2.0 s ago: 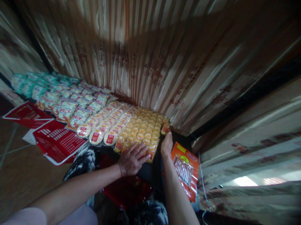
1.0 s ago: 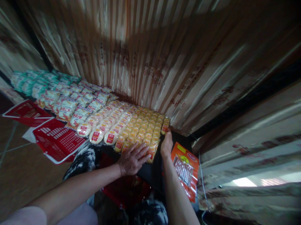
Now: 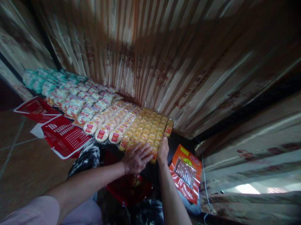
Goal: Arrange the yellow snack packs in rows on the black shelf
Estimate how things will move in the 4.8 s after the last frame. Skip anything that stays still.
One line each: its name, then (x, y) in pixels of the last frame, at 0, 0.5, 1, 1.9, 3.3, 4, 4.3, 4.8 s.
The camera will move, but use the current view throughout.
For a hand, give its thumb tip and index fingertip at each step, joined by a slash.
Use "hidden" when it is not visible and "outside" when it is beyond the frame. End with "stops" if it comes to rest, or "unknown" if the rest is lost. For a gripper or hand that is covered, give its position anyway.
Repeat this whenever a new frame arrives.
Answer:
left hand: (147, 164)/(153, 156) (146, 164)/(152, 156) (146, 162)/(153, 157) (127, 158)/(130, 146) (131, 154)/(132, 142) (133, 153)/(136, 141) (138, 160)/(142, 148) (152, 174)/(158, 166)
right hand: (166, 138)/(164, 133) (166, 138)/(163, 133) (167, 144)/(166, 138) (160, 160)/(163, 152) (146, 155)/(163, 151) (145, 154)/(161, 148) (149, 154)/(162, 150) (168, 161)/(168, 153)

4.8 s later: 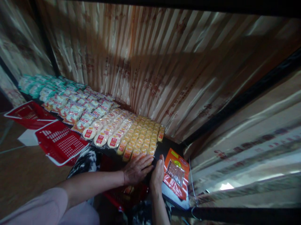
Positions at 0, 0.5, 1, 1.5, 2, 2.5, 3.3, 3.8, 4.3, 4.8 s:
left hand: (148, 174)/(153, 167) (149, 171)/(152, 164) (149, 169)/(153, 162) stops
right hand: (161, 161)/(161, 156) (162, 153)/(161, 149) (158, 147)/(157, 144) (161, 145)/(160, 142) (161, 138)/(158, 135) stops

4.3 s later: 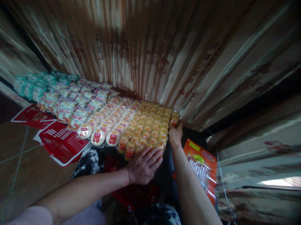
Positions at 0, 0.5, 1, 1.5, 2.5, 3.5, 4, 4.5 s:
right hand: (173, 123)/(180, 117) (172, 125)/(176, 121) (172, 126)/(179, 124) (174, 129)/(175, 128) (177, 126)/(176, 127) unknown

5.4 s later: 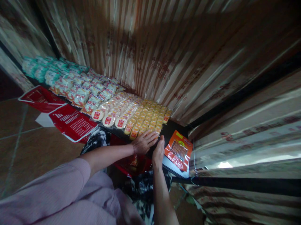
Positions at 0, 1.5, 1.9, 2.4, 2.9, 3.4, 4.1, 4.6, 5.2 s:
left hand: (152, 147)/(158, 141) (153, 148)/(158, 139) (153, 147)/(158, 139) (144, 148)/(149, 139) (110, 131)/(108, 121) (111, 130)/(111, 121) (109, 128)/(110, 119) (103, 122)/(101, 113) (105, 120)/(102, 112)
right hand: (162, 141)/(162, 137) (164, 132)/(162, 127) (165, 133)/(163, 129) (155, 145)/(158, 138) (109, 134)/(112, 125) (111, 130)/(114, 122) (111, 125)/(110, 117) stops

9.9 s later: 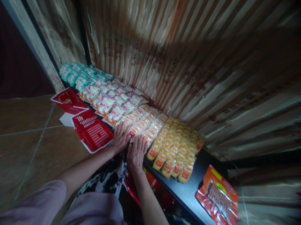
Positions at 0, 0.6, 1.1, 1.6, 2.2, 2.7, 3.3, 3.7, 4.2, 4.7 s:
left hand: (130, 135)/(130, 126) (130, 136)/(129, 126) (140, 151)/(143, 139) (165, 173)/(170, 160) (168, 174)/(173, 161) (167, 172)/(172, 161) (166, 171)/(171, 159) (170, 174)/(177, 164) (172, 175)/(180, 166) (180, 179)/(186, 171)
right hand: (131, 145)/(136, 136) (132, 147)/(136, 137) (162, 169)/(174, 161) (182, 171)/(195, 167) (183, 168)/(194, 164) (181, 166)/(190, 162) (183, 169)/(194, 165) (184, 171)/(193, 165) (187, 172)/(194, 165) (189, 172)/(189, 163)

